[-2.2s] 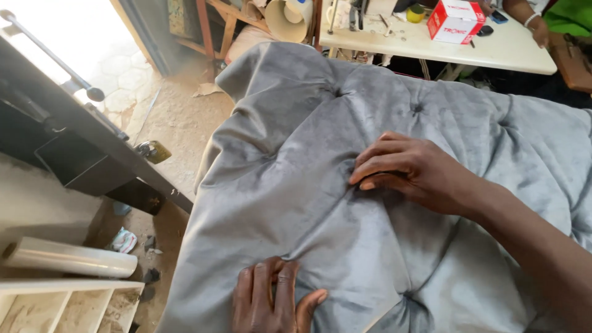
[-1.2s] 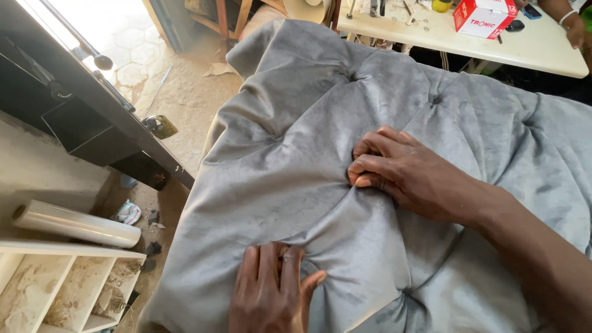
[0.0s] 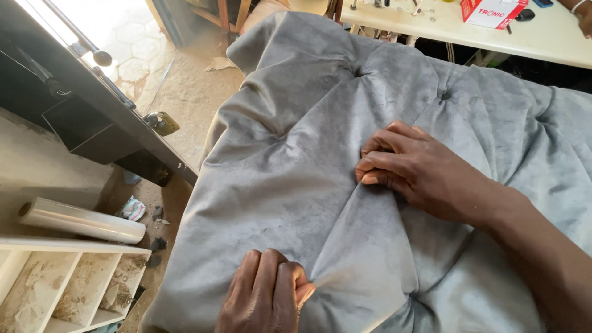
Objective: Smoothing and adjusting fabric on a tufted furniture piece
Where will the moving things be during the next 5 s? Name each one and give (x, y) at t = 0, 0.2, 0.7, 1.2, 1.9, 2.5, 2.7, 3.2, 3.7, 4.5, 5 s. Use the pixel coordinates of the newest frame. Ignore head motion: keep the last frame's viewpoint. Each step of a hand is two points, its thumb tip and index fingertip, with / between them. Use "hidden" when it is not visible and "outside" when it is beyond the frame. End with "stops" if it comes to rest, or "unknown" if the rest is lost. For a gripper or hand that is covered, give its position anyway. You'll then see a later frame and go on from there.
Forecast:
grey velvet upholstery fabric: (379, 180) (380, 176) (381, 168) (377, 157) (377, 155) (381, 161) (379, 159) (382, 164) (395, 185) (342, 191) (367, 183)
left hand: (306, 273)/(289, 293) (320, 278)/(293, 258) (305, 250)/(291, 269) (297, 234)/(294, 262) (294, 235)/(294, 261) (309, 240)/(297, 263) (310, 239)/(298, 261) (302, 241)/(291, 264) (306, 278)/(295, 266) (164, 197)/(169, 189) (251, 171)/(278, 158)
right hand: (365, 178)/(362, 180) (365, 180)/(370, 169) (376, 179)/(379, 156) (389, 169)/(365, 155) (383, 156)/(373, 148) (385, 159)/(382, 154) (390, 156)/(383, 152) (388, 176)/(383, 173) (377, 320)/(365, 285) (245, 288)/(266, 264) (268, 266)/(270, 276)

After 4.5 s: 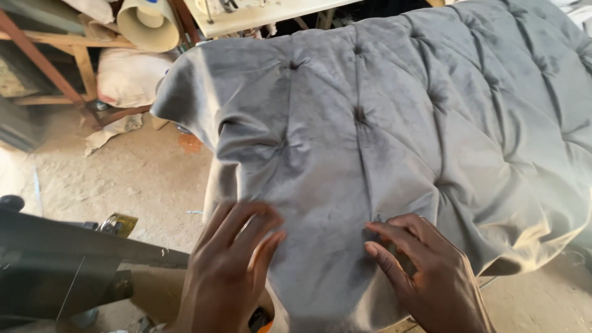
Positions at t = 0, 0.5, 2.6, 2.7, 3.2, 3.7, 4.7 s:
grey velvet upholstery fabric: (384, 139) (390, 125) (373, 139) (378, 129) (375, 131) (374, 122) (382, 133)
left hand: (280, 230)/(281, 220) (310, 172)/(316, 152) (308, 155)/(301, 160) (305, 155)/(303, 153) (301, 150)/(293, 154) (291, 143)/(294, 145) (352, 199)/(299, 161)
right hand: (371, 248)/(368, 224) (367, 227)/(371, 233) outside outside (374, 221)/(378, 216) (372, 231)/(372, 212) (389, 241)/(386, 219)

